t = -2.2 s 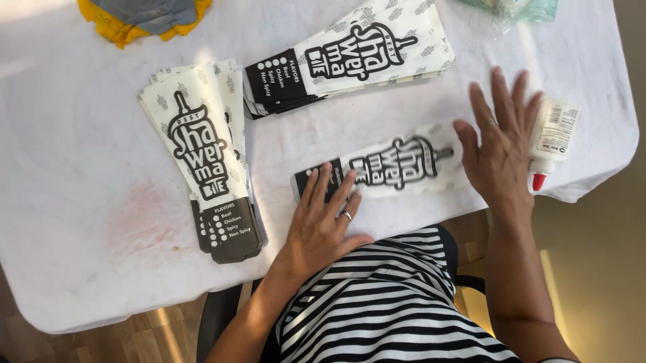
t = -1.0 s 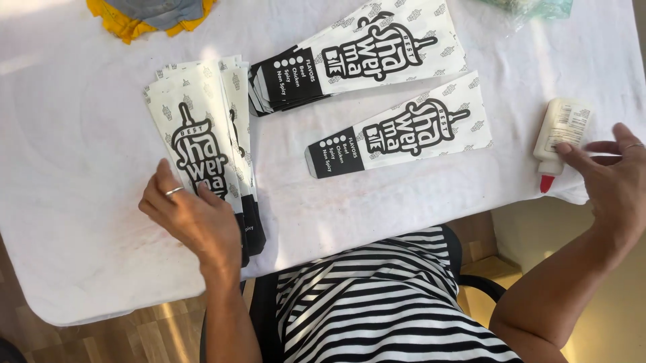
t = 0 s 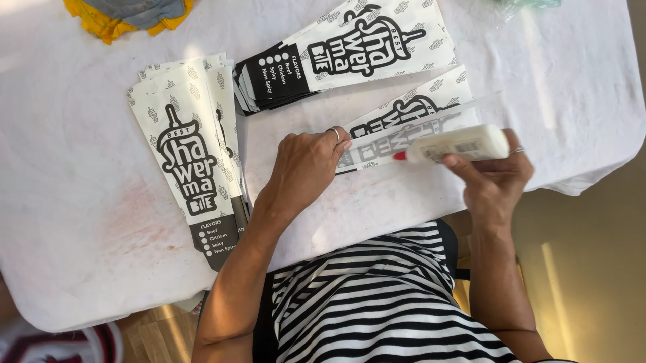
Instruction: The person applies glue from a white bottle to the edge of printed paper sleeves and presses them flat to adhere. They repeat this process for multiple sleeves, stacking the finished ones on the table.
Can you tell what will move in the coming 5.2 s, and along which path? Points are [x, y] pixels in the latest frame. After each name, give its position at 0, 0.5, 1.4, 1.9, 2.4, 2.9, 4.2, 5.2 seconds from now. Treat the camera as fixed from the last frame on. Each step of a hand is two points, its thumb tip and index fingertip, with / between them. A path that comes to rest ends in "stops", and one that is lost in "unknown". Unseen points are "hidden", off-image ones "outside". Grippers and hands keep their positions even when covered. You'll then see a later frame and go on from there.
white glue bottle with red tip: [456, 146] [563, 133] [416, 143] [550, 124] [550, 124] [550, 124] [447, 146] [455, 146]
printed shawarma paper sleeve: [389, 129] [393, 131] [390, 126] [393, 130] [390, 142] [240, 170] [199, 172] [199, 172]
printed shawarma paper sleeve: [348, 52] [348, 52] [348, 52] [348, 52] [348, 52] [371, 71] [390, 133] [387, 132]
left hand: [345, 141]/[337, 147] [345, 141]/[340, 142] [352, 148]/[348, 151] [377, 207]/[375, 158] [391, 250]/[366, 177] [209, 208]/[190, 197] [340, 140]/[338, 146] [336, 135]/[334, 143]
right hand: [446, 159]/[468, 143] [548, 143]/[585, 150] [424, 150]/[440, 139] [487, 139]/[500, 110] [484, 143]/[516, 97] [384, 85]/[369, 70] [432, 160]/[460, 139] [448, 158]/[469, 137]

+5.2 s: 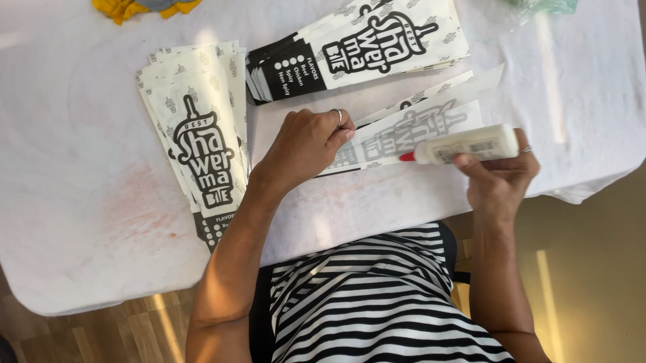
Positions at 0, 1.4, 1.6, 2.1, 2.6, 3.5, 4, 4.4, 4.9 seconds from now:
white glue bottle with red tip: [466, 146] [568, 127] [568, 127] [568, 127] [563, 124] [499, 142] [576, 138] [472, 143] [458, 138]
printed shawarma paper sleeve: [399, 129] [396, 137] [390, 188] [220, 159] [213, 162] stops
printed shawarma paper sleeve: [363, 48] [363, 48] [363, 48] [394, 107] [402, 126] [407, 128] [406, 126] [407, 126] [400, 125]
left hand: [346, 130]/[343, 138] [378, 225]/[373, 162] [369, 251]/[361, 203] [203, 197]/[179, 192] [366, 168]/[363, 143] [352, 137]/[346, 145] [353, 136]/[346, 143] [354, 131]/[349, 137] [366, 147]/[361, 139]
right hand: [456, 159]/[479, 139] [496, 168]/[515, 119] [471, 116]/[481, 78] [417, 116]/[408, 106] [541, 142]/[607, 117] [485, 155]/[517, 141] [553, 146]/[589, 149] [460, 158]/[485, 141] [455, 151]/[466, 135]

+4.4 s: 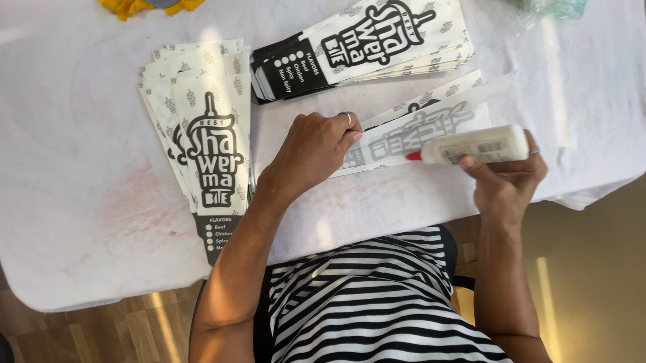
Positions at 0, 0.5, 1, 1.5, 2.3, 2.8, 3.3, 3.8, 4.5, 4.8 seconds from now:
white glue bottle with red tip: [474, 147] [461, 142] [576, 130] [576, 130] [576, 130] [590, 136] [479, 146] [575, 139] [389, 164] [425, 151]
printed shawarma paper sleeve: [409, 129] [404, 127] [405, 131] [397, 156] [213, 152] stops
printed shawarma paper sleeve: [360, 42] [360, 42] [360, 42] [360, 42] [393, 135] [396, 135] [398, 133] [401, 134] [400, 132] [392, 130]
left hand: [355, 133]/[350, 138] [367, 149]/[363, 141] [375, 200]/[379, 159] [382, 241]/[369, 178] [218, 179]/[200, 165] [369, 172]/[365, 157] [358, 147]/[355, 149] [358, 145]/[354, 147] [356, 130]/[356, 141] [360, 151]/[361, 145]
right hand: [461, 162]/[487, 145] [456, 155]/[468, 139] [440, 165]/[455, 133] [496, 145]/[511, 107] [422, 160]/[422, 140] [570, 138]/[580, 139] [462, 158]/[482, 169] [555, 151]/[581, 178] [382, 179]/[404, 148] [423, 161]/[453, 118]

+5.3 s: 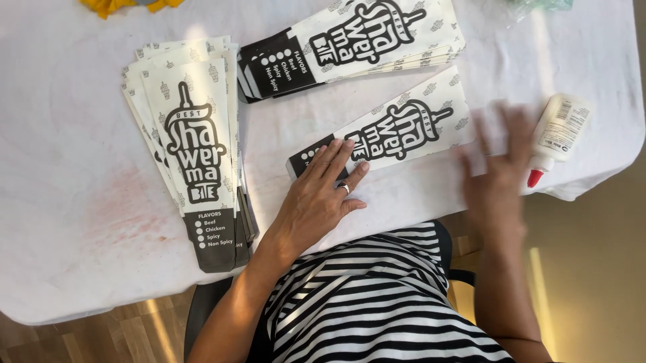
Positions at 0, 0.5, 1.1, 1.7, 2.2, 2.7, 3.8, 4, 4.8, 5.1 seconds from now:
white glue bottle with red tip: [558, 133] [558, 133] [558, 133] [558, 132] [454, 150] [583, 145] [472, 130] [561, 126] stops
printed shawarma paper sleeve: [386, 136] [380, 157] [192, 155] stops
printed shawarma paper sleeve: [349, 40] [349, 40] [386, 118] [389, 132] [388, 128] [394, 129] [388, 128] stops
left hand: [367, 203]/[369, 163] [380, 250]/[362, 179] [176, 189]/[156, 186] [355, 169]/[351, 151] [343, 139]/[339, 143] [339, 138]/[335, 143] [355, 153]/[352, 151] [350, 168]/[354, 163] [351, 168]/[352, 166] [358, 176]/[368, 159]
right hand: [465, 145]/[478, 116] [473, 136]/[501, 95] [411, 133]/[407, 125] [547, 141]/[558, 134] [445, 162]/[468, 151] [567, 152]/[608, 154] [478, 134]/[491, 117] [570, 116]/[579, 107] [448, 142]/[442, 146] [446, 142]/[442, 146]

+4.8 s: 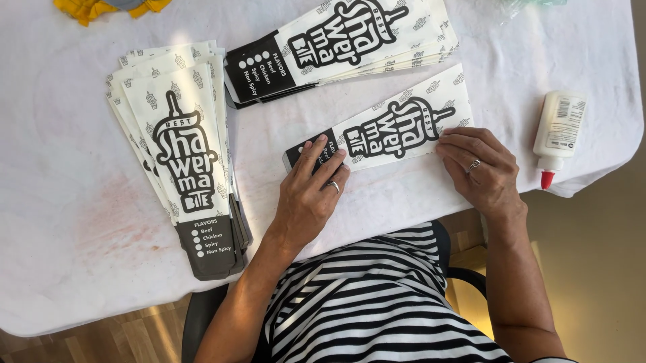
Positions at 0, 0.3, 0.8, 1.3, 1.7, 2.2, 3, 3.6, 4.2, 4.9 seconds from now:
white glue bottle with red tip: [559, 129] [559, 129] [559, 129] [559, 129] [559, 129] [559, 129] [585, 131] [488, 143] [541, 129] [372, 164]
printed shawarma paper sleeve: [384, 133] [381, 133] [384, 133] [379, 148] [385, 151] [268, 162] [175, 157] stops
printed shawarma paper sleeve: [329, 42] [329, 42] [329, 42] [329, 42] [329, 42] [373, 81] [373, 135] [376, 134] stops
left hand: [344, 172]/[345, 169] [351, 180]/[361, 162] [338, 207]/[341, 169] [359, 171]/[344, 136] [393, 224]/[368, 156] [219, 194]/[204, 175] [347, 168]/[343, 159] [336, 149]/[331, 156] [331, 144]/[323, 156] [339, 146]/[337, 149]
right hand: [442, 144]/[436, 148] [440, 144]/[436, 148] [413, 190]/[427, 137] [369, 168]/[369, 126] [449, 86]/[464, 52] [400, 98]/[392, 89] [564, 138]/[589, 153] [481, 153]/[509, 145] [536, 135]/[568, 142] [371, 172]/[393, 147]

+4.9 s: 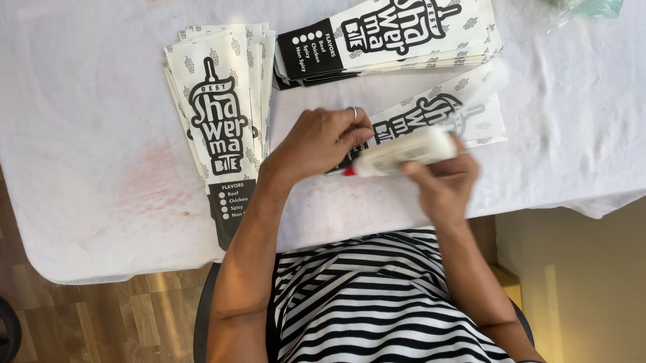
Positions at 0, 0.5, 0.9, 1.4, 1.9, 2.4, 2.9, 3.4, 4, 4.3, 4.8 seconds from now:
white glue bottle with red tip: [404, 153] [585, 130] [591, 135] [591, 135] [591, 135] [598, 134] [559, 147] [543, 146] [524, 152] [611, 143] [597, 129]
printed shawarma paper sleeve: [414, 121] [410, 130] [408, 131] [393, 212] [226, 122] stops
printed shawarma paper sleeve: [382, 30] [382, 30] [382, 30] [382, 28] [419, 122] [412, 122] [412, 123] [412, 123] [418, 122] [419, 114] [430, 123]
left hand: [372, 134]/[369, 138] [365, 184]/[383, 161] [379, 198]/[387, 163] [360, 223]/[370, 224] [231, 150]/[225, 142] [382, 155]/[382, 138] [379, 147]/[364, 146] [375, 129]/[368, 129] [381, 131]/[363, 130] [375, 100]/[380, 81] [379, 90]/[367, 95]
right hand: [400, 164]/[423, 142] [556, 127]/[572, 101] [475, 166]/[498, 127] [412, 67]/[414, 22] [482, 155]/[492, 132] [584, 146]/[604, 135] [555, 160]/[577, 147] [538, 159]/[568, 149] [519, 164]/[539, 161] [613, 143]/[636, 134] [619, 122]/[609, 127]

